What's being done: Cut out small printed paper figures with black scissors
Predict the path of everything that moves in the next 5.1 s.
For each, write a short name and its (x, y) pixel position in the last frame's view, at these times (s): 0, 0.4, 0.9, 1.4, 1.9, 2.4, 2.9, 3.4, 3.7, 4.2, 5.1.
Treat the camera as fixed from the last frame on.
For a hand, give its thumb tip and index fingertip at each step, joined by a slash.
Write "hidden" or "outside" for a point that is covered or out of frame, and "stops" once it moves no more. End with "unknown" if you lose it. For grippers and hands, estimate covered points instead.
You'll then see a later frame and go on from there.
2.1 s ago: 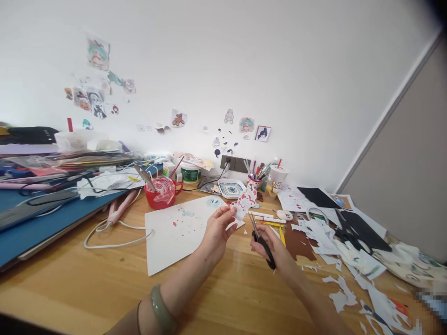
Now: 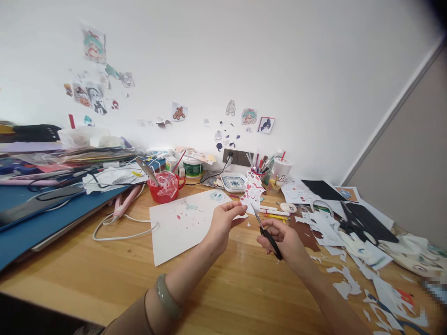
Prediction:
black-handled scissors: (265, 233) (266, 232) (267, 232) (265, 234) (267, 232) (267, 233) (269, 232) (268, 237) (268, 242) (271, 230) (267, 234)
white paper with red printed figures: (253, 192) (254, 191) (261, 199) (260, 207) (271, 223) (271, 225) (271, 222) (268, 224) (264, 230) (256, 222) (254, 226)
left hand: (247, 207)/(244, 208) (247, 206)/(245, 207) (245, 204)/(243, 202) (246, 202)/(244, 204) (250, 207)/(246, 206) (250, 208)/(245, 206) (253, 212)/(248, 210) (254, 220)/(248, 216) (254, 228)/(247, 224) (253, 213)/(250, 209) (257, 216)/(253, 215)
right hand: (256, 237)/(261, 228) (255, 237)/(261, 228) (259, 236)/(260, 230) (258, 238)/(259, 234) (258, 242)/(260, 232) (260, 239)/(263, 234) (259, 240)/(265, 235) (260, 241)/(271, 248) (259, 245)/(267, 248) (261, 230)/(262, 226) (256, 239)/(259, 230)

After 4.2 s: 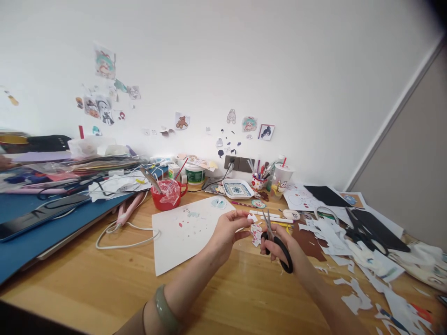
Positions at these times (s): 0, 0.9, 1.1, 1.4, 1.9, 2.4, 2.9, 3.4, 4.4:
left hand: (253, 221)/(250, 217) (257, 225)/(254, 224) (257, 224)/(254, 224) (257, 224)/(255, 225) (258, 225)/(255, 226) (257, 224)/(256, 226) (258, 224)/(257, 227) (258, 224)/(257, 226) (256, 222)/(254, 225)
right hand: (262, 238)/(264, 235) (257, 248)/(260, 238) stops

